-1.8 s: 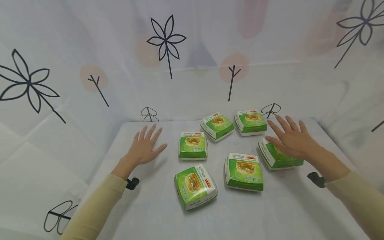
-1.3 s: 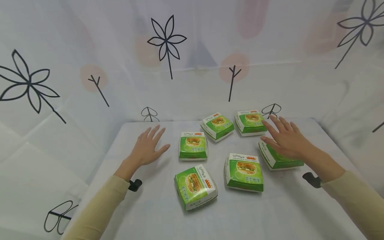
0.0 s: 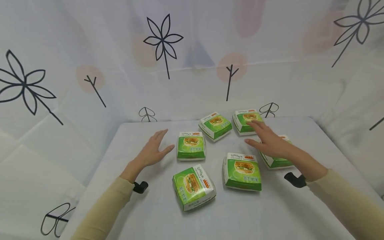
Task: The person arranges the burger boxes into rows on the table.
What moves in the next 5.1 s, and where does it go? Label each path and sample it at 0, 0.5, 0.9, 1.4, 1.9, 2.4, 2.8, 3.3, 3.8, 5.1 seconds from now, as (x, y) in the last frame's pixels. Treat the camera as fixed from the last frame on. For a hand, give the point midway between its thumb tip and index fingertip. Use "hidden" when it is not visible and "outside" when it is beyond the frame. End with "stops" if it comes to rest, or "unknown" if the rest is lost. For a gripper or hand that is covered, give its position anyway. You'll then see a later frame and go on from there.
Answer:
left hand: (176, 138) (178, 139) (179, 140) (181, 141) (182, 142) (183, 142) (183, 142) (185, 142) (185, 141) (180, 141)
right hand: (251, 132) (244, 131) (239, 131) (231, 132) (223, 133) (215, 135) (208, 135) (204, 136) (205, 138) (205, 139)

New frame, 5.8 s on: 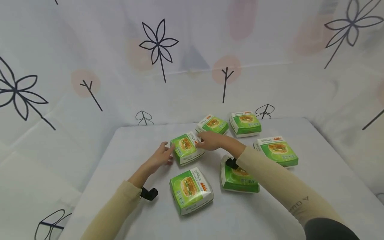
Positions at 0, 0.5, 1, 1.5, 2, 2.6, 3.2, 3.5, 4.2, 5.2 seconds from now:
green and white burger box: (187, 147) (187, 147) (188, 148) (187, 148) (186, 148) (186, 148) (187, 148) (187, 147) (187, 148) (177, 133)
left hand: (177, 144) (180, 142) (180, 148) (181, 147) (179, 147) (179, 144) (178, 146) (180, 144) (181, 145) (173, 132)
right hand: (202, 142) (204, 149) (202, 137) (202, 139) (203, 142) (201, 145) (201, 143) (201, 148) (203, 150) (192, 136)

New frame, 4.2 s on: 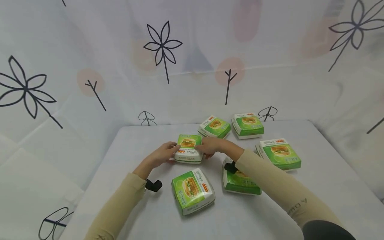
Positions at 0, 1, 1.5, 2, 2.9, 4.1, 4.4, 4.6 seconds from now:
green and white burger box: (189, 148) (179, 133) (176, 128) (173, 127) (174, 131) stops
left hand: (183, 146) (175, 132) (172, 127) (169, 126) (168, 130) (170, 144) (176, 152) (181, 160)
right hand: (205, 151) (194, 136) (190, 131) (189, 131) (188, 136) (202, 142) (205, 147) (207, 151)

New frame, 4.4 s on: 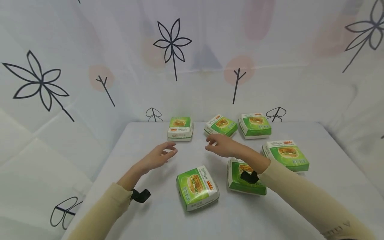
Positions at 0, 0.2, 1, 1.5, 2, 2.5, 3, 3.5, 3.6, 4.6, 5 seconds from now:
green and white burger box: (197, 188) (197, 188) (197, 188) (192, 186) (190, 185) (189, 183) (190, 180) (189, 179) (190, 179) stops
left hand: (182, 149) (187, 157) (191, 174) (191, 170) (188, 169) (185, 171) (187, 168) (184, 168) (185, 167) stops
right hand: (211, 145) (212, 149) (206, 169) (207, 176) (207, 173) (206, 172) (207, 179) stops

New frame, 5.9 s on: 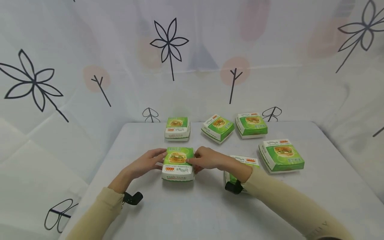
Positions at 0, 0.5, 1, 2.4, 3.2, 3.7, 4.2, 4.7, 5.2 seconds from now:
green and white burger box: (178, 163) (170, 160) stops
left hand: (173, 153) (166, 150) (164, 150) (198, 124) (212, 119) (212, 120) (214, 125) (212, 127) (215, 132)
right hand: (194, 164) (185, 160) (184, 159) (233, 141) (239, 132) (235, 128) stops

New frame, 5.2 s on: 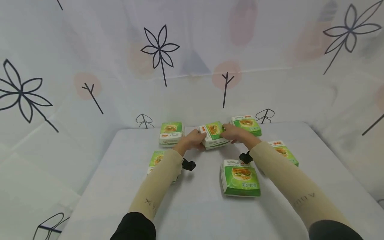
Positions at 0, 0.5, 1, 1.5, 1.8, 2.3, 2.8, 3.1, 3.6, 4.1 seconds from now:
green and white burger box: (214, 135) (212, 134) (212, 135) (212, 135) (211, 134) (210, 133) (206, 129) stops
left hand: (210, 135) (203, 126) (207, 131) (204, 129) (206, 132) (206, 135) (203, 132) (203, 132) (199, 123) (207, 139)
right hand: (227, 131) (230, 129) (228, 133) (230, 132) (227, 136) (225, 131) (221, 126) (221, 127) (228, 127) (237, 139)

